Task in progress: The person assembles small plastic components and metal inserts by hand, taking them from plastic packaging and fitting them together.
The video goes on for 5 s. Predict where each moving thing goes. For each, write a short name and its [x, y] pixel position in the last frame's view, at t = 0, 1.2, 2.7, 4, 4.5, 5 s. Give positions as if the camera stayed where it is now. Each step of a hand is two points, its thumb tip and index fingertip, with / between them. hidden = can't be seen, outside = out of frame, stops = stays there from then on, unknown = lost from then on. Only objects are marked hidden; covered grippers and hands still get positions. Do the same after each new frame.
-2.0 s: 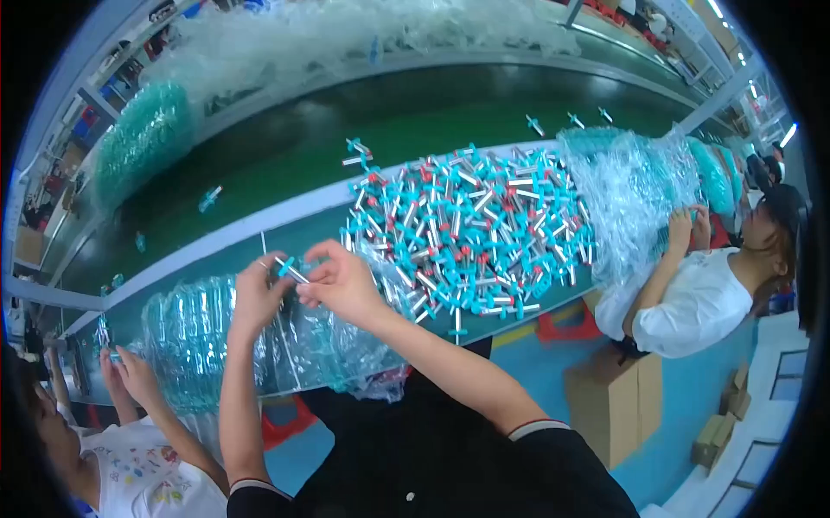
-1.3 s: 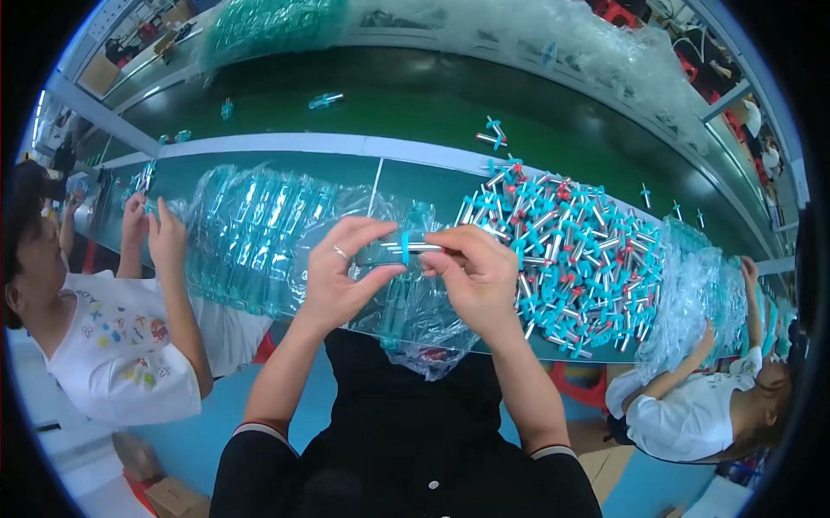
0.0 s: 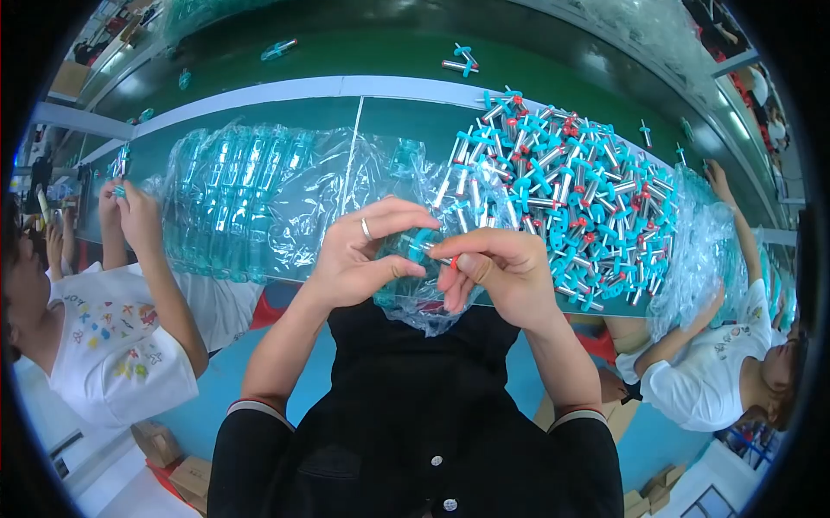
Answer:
clear teal plastic shell: [402, 246] [403, 285] [428, 280] [405, 46] stops
metal insert with teal collar and red tip: [433, 251] [428, 288] [449, 278] [415, 58] stops
left hand: [417, 273]/[435, 226] [435, 311]/[449, 264] [443, 291]/[458, 257] [365, 175]/[369, 151] [388, 192]/[417, 143] [376, 179]/[389, 146]
right hand: [459, 255]/[436, 251] [477, 287]/[451, 292] [443, 283]/[447, 269] [431, 216]/[427, 178] stops

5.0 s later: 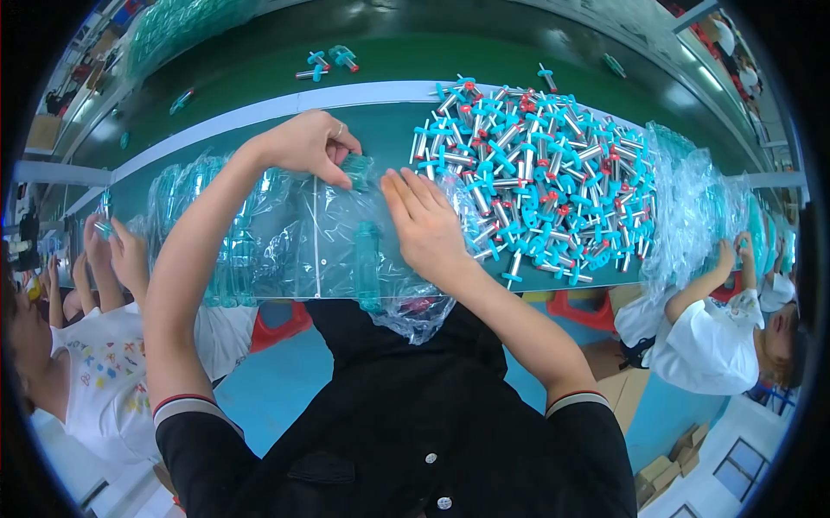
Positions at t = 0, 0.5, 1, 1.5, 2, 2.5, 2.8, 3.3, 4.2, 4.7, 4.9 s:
clear teal plastic shell: [357, 172] [353, 174] [340, 180] [336, 188] [319, 175] [334, 202] [336, 192] [340, 174] [332, 180] stops
crumpled clear plastic bag: [367, 246] [370, 248] [374, 247] [373, 258] [361, 255] [369, 268] [371, 265] [363, 262] [343, 263] stops
left hand: [342, 187]/[350, 154] [338, 194]/[352, 145] [344, 196]/[347, 150] [344, 204]/[349, 168] [338, 201]/[340, 166] [359, 199]/[363, 166] [353, 202]/[356, 162] [333, 202]/[340, 167] [312, 201]/[321, 160] stops
right hand: [403, 217]/[391, 182] [391, 215]/[385, 180] [379, 196]/[371, 183] [364, 208]/[359, 199] [358, 198]/[353, 188] [372, 198]/[372, 194] [363, 203]/[360, 195] [354, 208]/[355, 199] [324, 203]/[328, 193] stops

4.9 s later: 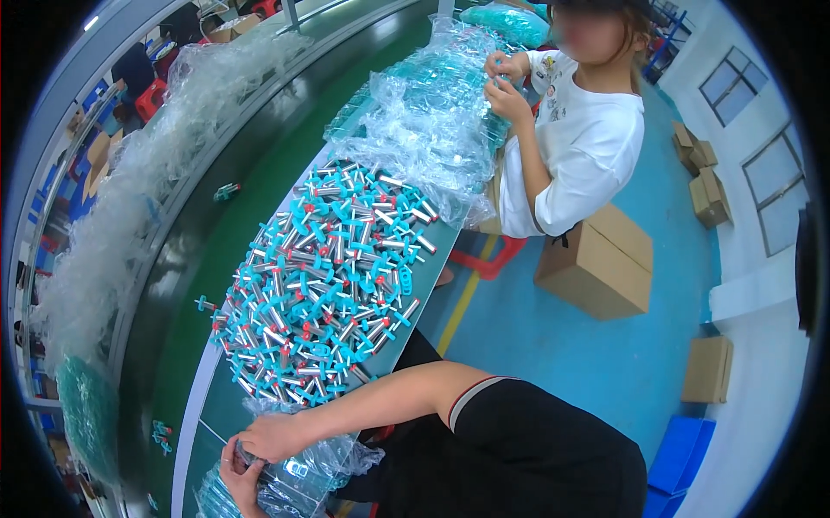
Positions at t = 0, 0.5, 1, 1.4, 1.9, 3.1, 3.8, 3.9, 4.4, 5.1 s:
right hand: [267, 456]/[254, 445] [266, 453]/[257, 443] [265, 449]/[261, 444] [264, 452]/[258, 446] [261, 454]/[259, 448] [255, 444]/[249, 437] [258, 444]/[258, 440] [258, 442]/[258, 437] stops

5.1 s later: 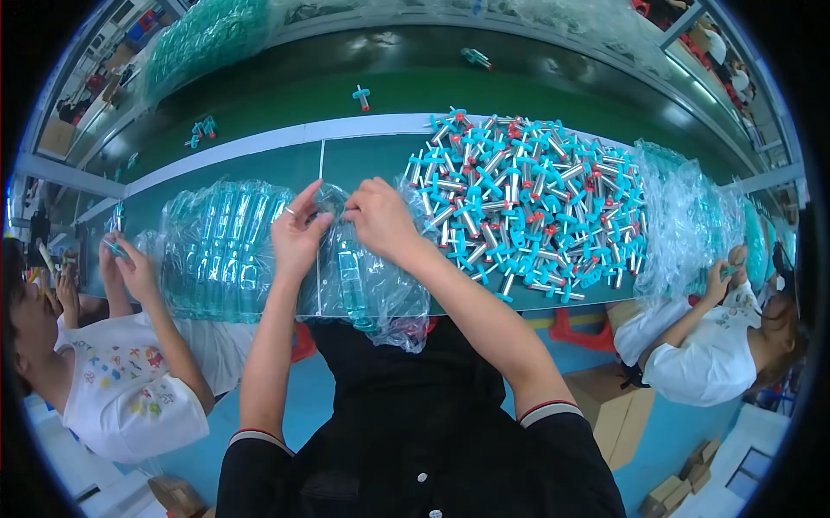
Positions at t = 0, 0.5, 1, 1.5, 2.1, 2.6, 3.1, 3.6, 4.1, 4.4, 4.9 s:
clear teal plastic shell: [328, 202] [321, 202] [302, 204] [311, 199] [314, 198] [310, 204] [310, 199] [307, 199] [307, 187] [235, 141] [309, 208]
crumpled clear plastic bag: [370, 278] [364, 275] [367, 287] [363, 284] [362, 287] [361, 287] [357, 288] [357, 283] [370, 274] [373, 268] [380, 264]
left hand: [332, 219]/[320, 183] [329, 218]/[315, 186] [307, 213]/[300, 184] [304, 215]/[297, 182] [299, 218]/[303, 185] [298, 224]/[305, 197] [312, 223]/[313, 194] [292, 206]/[298, 184] [300, 176]/[307, 173] [222, 149]/[233, 141] [316, 209]/[304, 204]
right hand: [349, 213]/[353, 211] [350, 219]/[349, 214] [331, 228]/[335, 223] [329, 218]/[332, 209] [327, 215]/[335, 202] [332, 215]/[333, 197] [327, 214]/[324, 201] [342, 215]/[343, 205] [351, 213]/[350, 205] [356, 199]/[354, 193] [473, 139]/[462, 126]

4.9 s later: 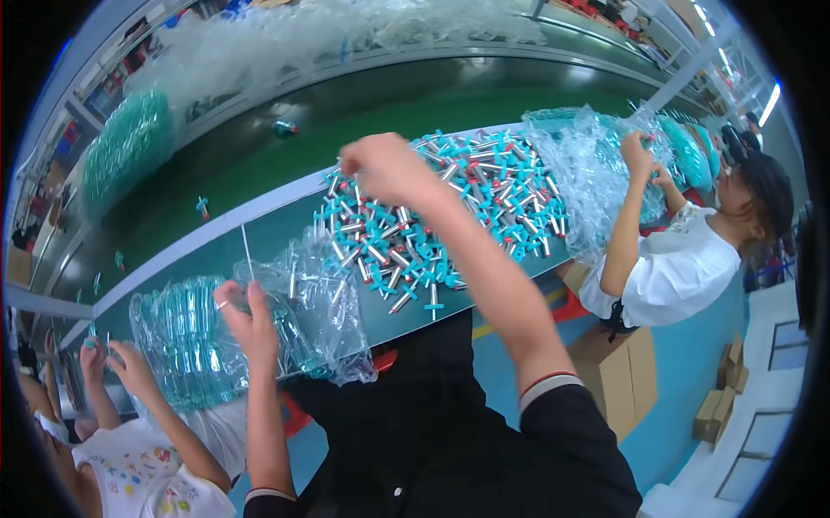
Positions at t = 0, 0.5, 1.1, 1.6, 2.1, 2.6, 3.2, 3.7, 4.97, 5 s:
clear teal plastic shell: [244, 287] [297, 282] [323, 293] [320, 296] [323, 308] [328, 320] [341, 295] [339, 303] [241, 175] [241, 175]
metal insert with teal collar and red tip: hidden [391, 175] [346, 270] [342, 280] [344, 299] [349, 311] [354, 295] [356, 298] [255, 169] [255, 169]
crumpled clear plastic bag: [318, 308] [318, 308] [318, 308] [318, 308] [318, 308] [318, 308] [318, 308] [318, 308] [310, 334] [310, 337]
left hand: [249, 286]/[239, 285] [310, 283]/[287, 252] [333, 302]/[312, 264] [332, 305]/[312, 266] [334, 323]/[320, 282] [343, 332]/[334, 292] [339, 312]/[349, 267] [344, 319]/[342, 279] [284, 328]/[265, 310] [282, 328]/[264, 311]
right hand: [353, 181]/[342, 173] [385, 185]/[380, 174] [338, 273]/[332, 263] [342, 283]/[328, 273] [347, 291]/[340, 289] [352, 302]/[348, 303] [346, 309]/[344, 285] [341, 306]/[344, 290] [289, 315]/[278, 299] [291, 316]/[278, 299]

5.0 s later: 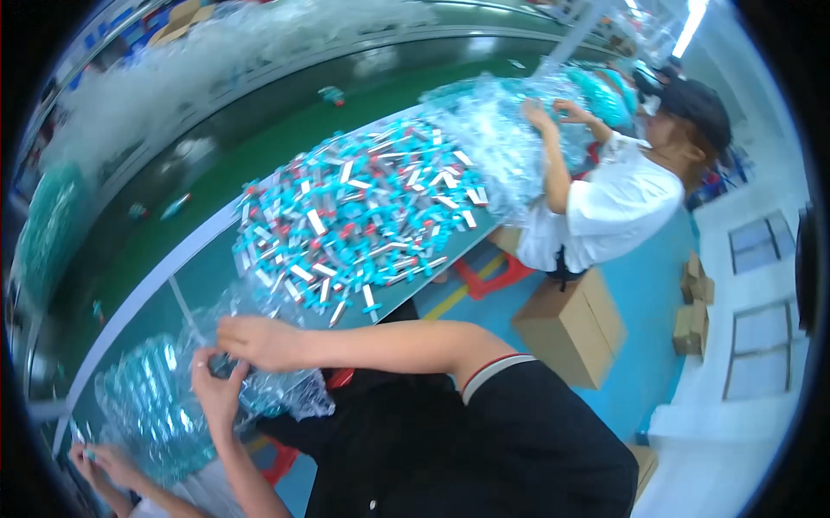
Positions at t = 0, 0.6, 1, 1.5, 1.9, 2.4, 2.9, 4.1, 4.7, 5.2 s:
clear teal plastic shell: [222, 364] [176, 414] [200, 389] [201, 360] [200, 349] [223, 334] [230, 339] [250, 356] [268, 346] [222, 271]
metal insert with teal collar and red tip: hidden hidden hidden hidden [212, 269] [235, 312] [241, 325] [260, 342] [275, 340] [232, 250]
crumpled clear plastic bag: [266, 369] [238, 380] [242, 361] stops
left hand: [238, 367]/[217, 355] [171, 413]/[159, 407] [205, 389]/[189, 370] [223, 361]/[192, 337] [222, 348]/[193, 323] [249, 337]/[216, 311] [258, 347]/[228, 313] [279, 356]/[252, 319] [273, 351]/[265, 323] [240, 370]/[222, 354]
right hand: [243, 353]/[226, 340] [243, 295]/[233, 291] [260, 172]/[248, 173] [260, 197]/[253, 189] [221, 268]/[212, 262] [245, 311]/[240, 300] [255, 313]/[244, 310] [273, 342]/[264, 335] [272, 351]/[263, 337] [231, 259]/[228, 248]

